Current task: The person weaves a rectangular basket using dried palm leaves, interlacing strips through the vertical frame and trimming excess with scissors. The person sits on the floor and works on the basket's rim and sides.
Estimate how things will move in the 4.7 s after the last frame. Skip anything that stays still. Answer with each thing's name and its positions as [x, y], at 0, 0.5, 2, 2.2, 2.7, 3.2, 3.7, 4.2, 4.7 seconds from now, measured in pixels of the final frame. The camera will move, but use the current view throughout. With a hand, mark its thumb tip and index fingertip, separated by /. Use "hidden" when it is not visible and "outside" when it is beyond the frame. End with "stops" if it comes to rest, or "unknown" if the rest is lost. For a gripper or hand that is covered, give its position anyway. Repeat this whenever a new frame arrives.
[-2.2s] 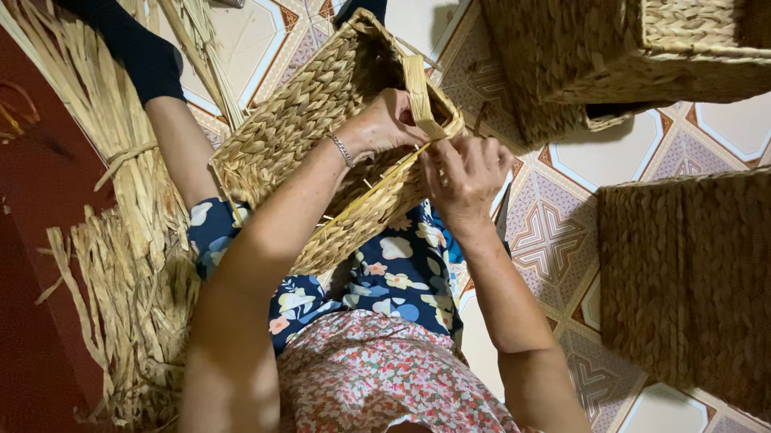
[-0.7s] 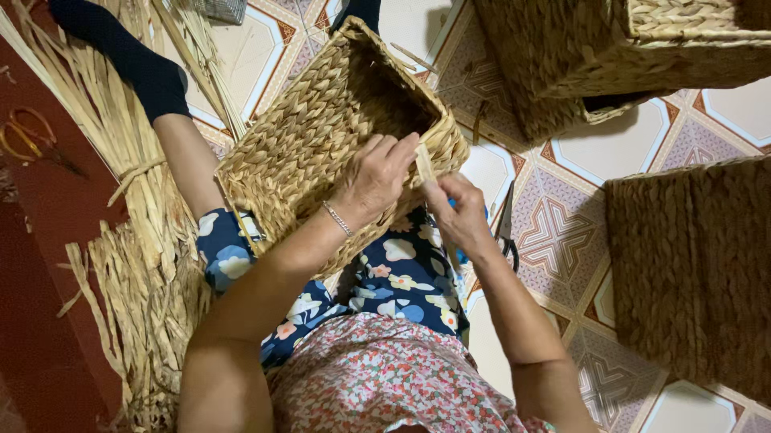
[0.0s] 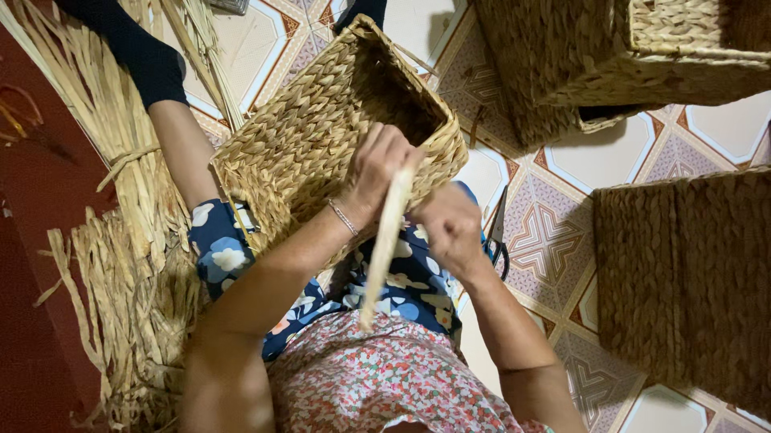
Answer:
flat pale dried leaf strip: [388, 235] [346, 98] [389, 110] [392, 114] [412, 139] [426, 214] [408, 211] [408, 227] [399, 238]
left hand: [414, 148]/[409, 152] [346, 97]/[345, 92] [410, 161]/[400, 113] [409, 163]/[402, 124] [403, 151]/[407, 147] [406, 163]/[411, 154] [402, 167]/[402, 147] [406, 165]/[401, 166] [404, 178]/[404, 165]
right hand: [424, 201]/[424, 208] [414, 153]/[459, 110] [407, 160]/[462, 126] [409, 165]/[435, 157] [413, 186]/[420, 191] [433, 260]/[445, 252] [409, 196]/[411, 202] [405, 212]/[417, 233] [406, 217]/[408, 228]

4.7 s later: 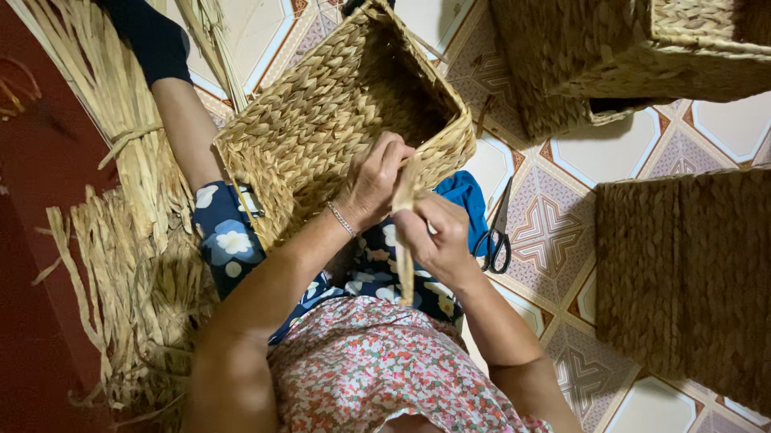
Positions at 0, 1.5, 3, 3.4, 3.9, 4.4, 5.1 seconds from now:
flat pale dried leaf strip: [404, 229] [350, 109] [410, 149] [414, 207] [409, 212] [407, 220] [394, 224]
left hand: [410, 168]/[411, 155] [328, 105]/[325, 95] [407, 159]/[409, 145] [404, 168]/[411, 149] [397, 175]/[409, 147] [392, 175]/[406, 147] [403, 178]/[398, 168]
right hand: [412, 208]/[414, 219] [394, 170]/[473, 106] [410, 206]/[414, 204] [429, 244]/[430, 238] [412, 243]/[423, 237] [400, 211]/[414, 229] [401, 209]/[401, 224]

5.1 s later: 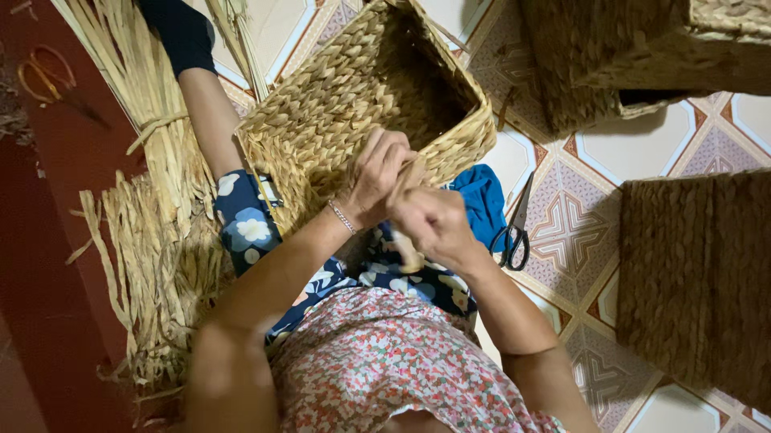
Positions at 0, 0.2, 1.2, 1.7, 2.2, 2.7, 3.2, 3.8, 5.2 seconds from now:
flat pale dried leaf strip: [404, 216] [357, 107] [375, 121] [387, 131] [394, 129] [400, 132] [397, 131] [401, 156] [400, 210]
left hand: [414, 169]/[409, 158] [403, 137]/[409, 147] [361, 113]/[367, 111] [390, 152]/[394, 137] [394, 161]/[397, 143] [395, 166]/[401, 146] [396, 166]/[399, 144] [397, 153]/[401, 140] [395, 171]/[394, 160]
right hand: [411, 201]/[411, 217] [428, 156]/[429, 137] [407, 165]/[444, 114] [410, 169]/[447, 118] [410, 168]/[451, 123] [411, 170]/[428, 160] [406, 167]/[418, 162] [412, 188]/[421, 190] [396, 229]/[404, 248]

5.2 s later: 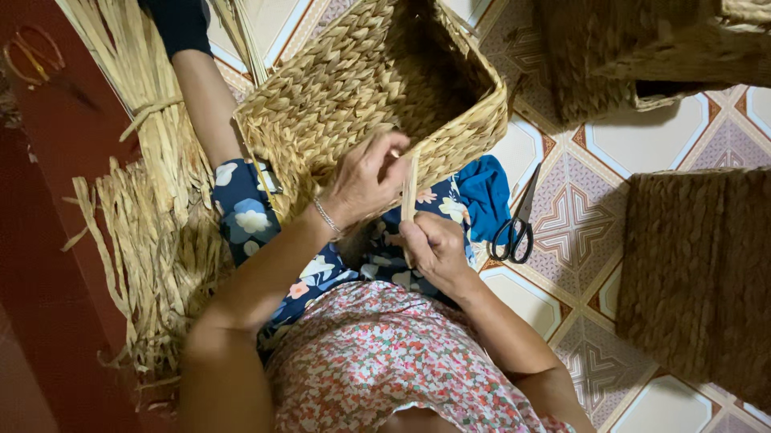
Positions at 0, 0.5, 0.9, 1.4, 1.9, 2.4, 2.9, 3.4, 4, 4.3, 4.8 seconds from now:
flat pale dried leaf strip: [408, 202] [374, 107] [388, 116] [391, 135] [395, 138] [396, 141] [407, 189] [406, 181] [402, 190] [395, 191] [367, 141]
left hand: [404, 162]/[404, 150] [397, 135]/[393, 147] [370, 122]/[382, 80] [377, 141]/[386, 129] [403, 164]/[408, 146] [401, 162]/[408, 146] [398, 163]/[408, 150] [398, 170]/[399, 148] [397, 168]/[393, 163] [389, 186]/[387, 162] [376, 149]/[360, 115]
right hand: [403, 221]/[411, 241] [426, 155]/[434, 126] [411, 163]/[440, 121] [406, 168]/[451, 118] [408, 171]/[442, 148] [406, 174]/[413, 167] [416, 218]/[421, 215] [409, 191]/[413, 207] [393, 206]/[397, 217] [387, 217]/[402, 233] [411, 174]/[417, 164]

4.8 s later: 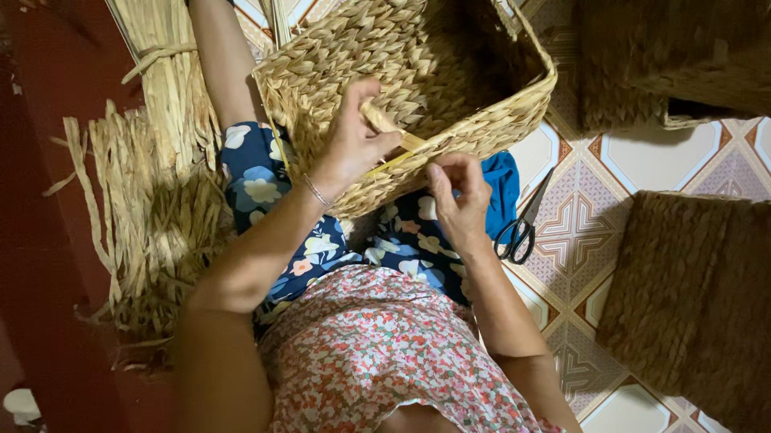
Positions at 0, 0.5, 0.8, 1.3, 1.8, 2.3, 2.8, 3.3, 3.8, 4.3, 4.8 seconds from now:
flat pale dried leaf strip: [388, 125] [403, 140] [407, 143] [410, 145] [413, 147] [404, 171] [409, 166] [406, 170] [388, 139] [396, 150] [403, 150]
left hand: [397, 135]/[385, 96] [378, 129]/[391, 130] [393, 146]/[405, 134] [400, 159]/[405, 150] [405, 157]/[414, 149] [395, 173]/[399, 129] [391, 167]/[401, 151] [392, 169]/[400, 145] [389, 139]/[395, 132] [388, 152]/[399, 143] [395, 153]/[403, 147]
right hand: [431, 166]/[439, 157] [417, 185]/[402, 162] [419, 182]/[406, 165] [418, 181]/[408, 166] [406, 166]/[419, 163] [410, 189]/[421, 192] [416, 182]/[419, 193] [400, 182]/[414, 197] [410, 178]/[409, 162] [415, 187]/[401, 158] [416, 183]/[405, 159]

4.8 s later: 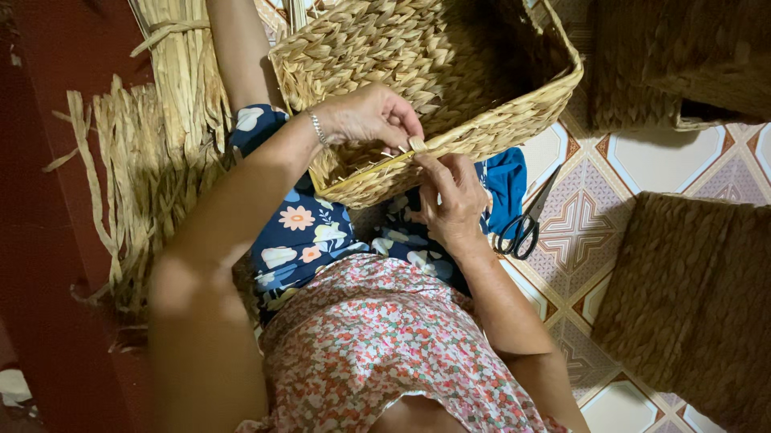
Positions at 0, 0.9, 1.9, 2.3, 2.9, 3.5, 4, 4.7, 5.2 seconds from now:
rectangular woven basket with unfinished rim: [424, 76] [430, 75] [431, 80] [436, 86] [418, 71] [408, 44] [402, 38] [405, 35] [417, 58]
left hand: [409, 146]/[417, 140] [415, 150]/[420, 147] [404, 157]/[407, 119] [386, 164]/[382, 164] [327, 100]/[358, 91] [187, 125]/[200, 119] [254, 48]/[254, 39] outside outside
right hand: [429, 178]/[421, 153] [422, 159]/[430, 157] [452, 183]/[458, 178] [520, 133]/[528, 114] [498, 102]/[525, 78] [440, 117]/[457, 68] [440, 121]/[456, 71] [444, 122]/[460, 73] [448, 116]/[463, 84]

